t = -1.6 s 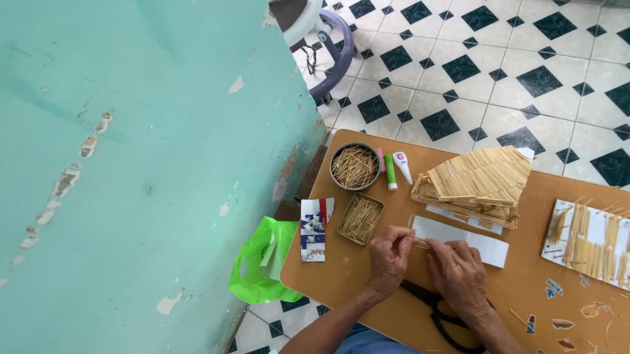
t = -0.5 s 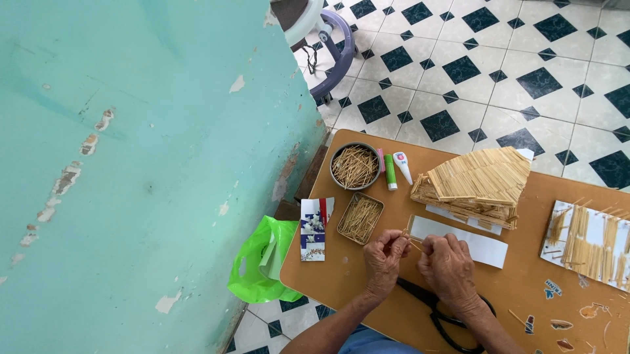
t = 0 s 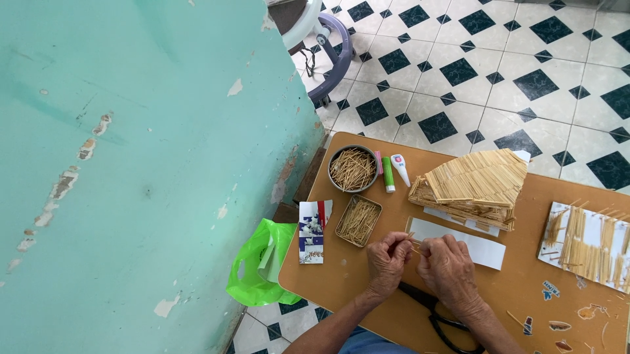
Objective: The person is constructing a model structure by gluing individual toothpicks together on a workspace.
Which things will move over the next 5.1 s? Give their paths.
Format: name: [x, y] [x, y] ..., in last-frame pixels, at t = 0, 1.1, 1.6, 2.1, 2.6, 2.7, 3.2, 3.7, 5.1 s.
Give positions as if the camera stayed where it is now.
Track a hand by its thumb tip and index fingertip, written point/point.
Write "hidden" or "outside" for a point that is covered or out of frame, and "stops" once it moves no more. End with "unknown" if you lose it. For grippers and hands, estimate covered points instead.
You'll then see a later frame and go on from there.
wooden toothpick: [415, 250] [399, 228] [400, 229] [412, 242] [417, 245] stops
left hand: [410, 240]/[413, 240] [399, 231]/[400, 229] [400, 232]/[402, 231] [411, 243]/[415, 235] [415, 244]/[416, 241] [414, 244]/[417, 242] [413, 246]/[415, 243] stops
right hand: [431, 251]/[426, 251] [436, 246]/[438, 247] [436, 246]/[438, 246] [434, 247]/[437, 246] [435, 247]/[437, 243] [435, 247]/[438, 243] [436, 248]/[438, 241] [438, 247]/[441, 243] [435, 243]/[435, 245]

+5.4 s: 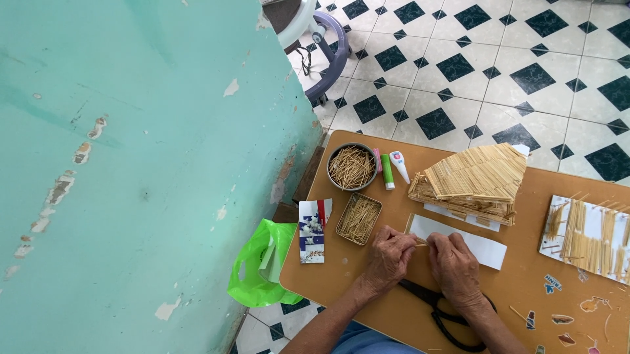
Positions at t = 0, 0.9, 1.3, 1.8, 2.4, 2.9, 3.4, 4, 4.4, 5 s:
left hand: [414, 244]/[416, 244] [414, 244]/[416, 243] [408, 238]/[412, 231] [415, 244]/[418, 239] [414, 247]/[418, 235] [407, 247]/[416, 235] [404, 245]/[416, 235] [406, 251]/[418, 240] [412, 249]/[419, 239] [416, 247]/[419, 246]
right hand: [434, 241]/[432, 246] [443, 251]/[436, 239] [445, 248]/[429, 244] [441, 249]/[434, 244] [440, 251]/[428, 239] [450, 253]/[435, 242] [434, 251]/[430, 240] [440, 253]/[427, 244] [442, 252]/[434, 243] [449, 252]/[431, 242]

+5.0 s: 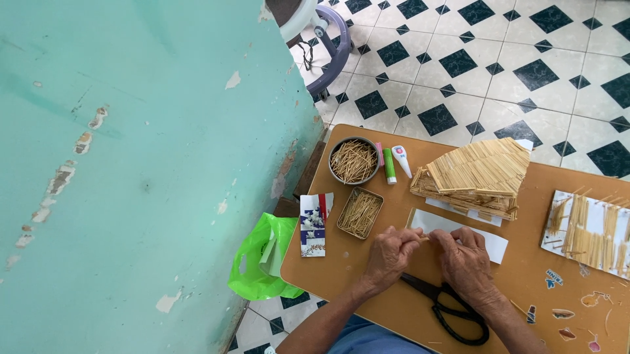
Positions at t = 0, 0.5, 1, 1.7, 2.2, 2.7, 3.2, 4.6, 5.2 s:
wooden toothpick: [423, 239] [401, 229] [403, 230] [402, 230] [422, 252] [426, 252] [420, 244] [407, 230] [408, 233]
left hand: [419, 241]/[422, 240] [402, 234]/[401, 236] [403, 235]/[403, 238] [401, 236]/[404, 239] [425, 256]/[428, 255] [425, 257]/[425, 256] [417, 249]/[419, 250] [402, 237]/[404, 237] [405, 240]/[405, 241]
right hand: [451, 246]/[434, 237] [435, 237]/[426, 232] [431, 235]/[427, 231] [440, 243]/[435, 232] [426, 251]/[427, 245] [434, 254]/[434, 247] [432, 265]/[436, 263] [444, 240]/[448, 239] [445, 239]/[449, 240]

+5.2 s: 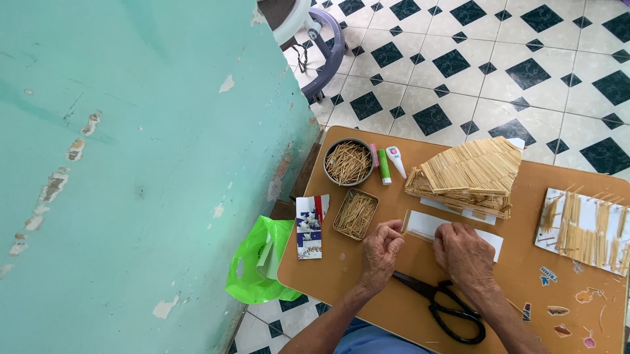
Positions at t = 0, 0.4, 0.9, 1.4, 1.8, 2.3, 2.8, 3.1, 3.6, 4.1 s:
wooden toothpick: [403, 232] [402, 232] [402, 232] [402, 231] [402, 231] [402, 232] [401, 233] [416, 239] stops
left hand: [400, 239]/[399, 240] [400, 238]/[399, 239] [399, 238]/[399, 238] [399, 237]/[399, 237] [399, 238]/[399, 238] [399, 239]/[399, 239] [398, 239]/[398, 238] [411, 244]/[410, 246] stops
right hand: [439, 238]/[443, 238] [438, 237]/[442, 238] [435, 236]/[438, 237] [431, 234]/[433, 234] [434, 237]/[433, 233] [427, 240]/[430, 238] [427, 236]/[431, 238] [429, 236]/[431, 238] [424, 239]/[431, 240] [426, 240]/[430, 237]

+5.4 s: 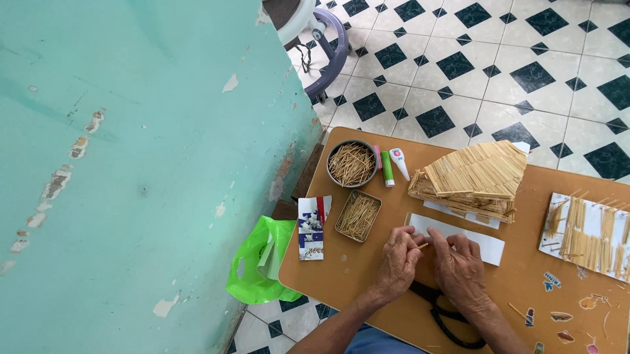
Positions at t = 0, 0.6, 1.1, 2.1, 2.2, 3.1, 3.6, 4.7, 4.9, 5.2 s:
wooden toothpick: [423, 246] [420, 246] [420, 245] [420, 244] [420, 243] [420, 244] [420, 244] [396, 237] stops
left hand: [416, 249]/[417, 252] [412, 251]/[413, 252] [411, 250]/[413, 250] [412, 247]/[413, 250] [412, 247]/[413, 250] [413, 248]/[414, 251] [412, 249]/[413, 251] [393, 241]/[395, 242] stops
right hand: [441, 249]/[431, 230] [449, 251]/[429, 233] [454, 254]/[434, 233] [433, 243]/[429, 223] [433, 242]/[429, 223] [428, 237]/[425, 234] [432, 241]/[441, 233] [426, 253]/[419, 242] [424, 254]/[419, 243] [420, 252]/[420, 247]

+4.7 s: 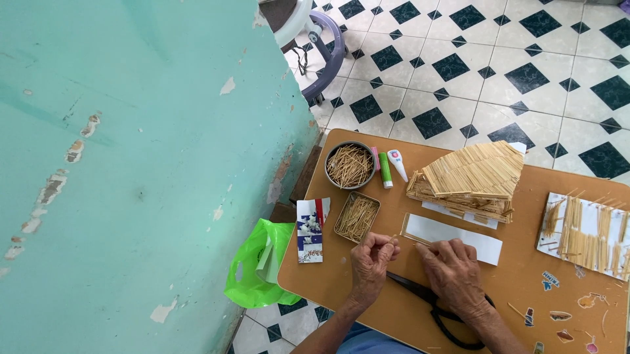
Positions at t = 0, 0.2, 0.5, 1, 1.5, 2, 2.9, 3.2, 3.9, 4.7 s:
wooden toothpick: [395, 239] [393, 239] [392, 241] [395, 244] [386, 239] [377, 241] [419, 252] [413, 260] hidden hidden
left hand: [392, 243]/[394, 244] [390, 243]/[391, 246] [391, 244]/[392, 247] [393, 247]/[394, 250] [386, 245]/[389, 248] [378, 247]/[381, 249] [419, 261]/[417, 265] [420, 265]/[413, 272] [338, 250]/[337, 251] [297, 246]/[299, 244]
right hand: [425, 255]/[418, 244] [423, 256]/[418, 244] [420, 254]/[420, 249] [419, 258]/[424, 257] [421, 259]/[427, 257] [428, 258]/[430, 250] [431, 258]/[423, 251] [419, 259]/[414, 256] [371, 239]/[368, 235] [307, 234]/[310, 236]

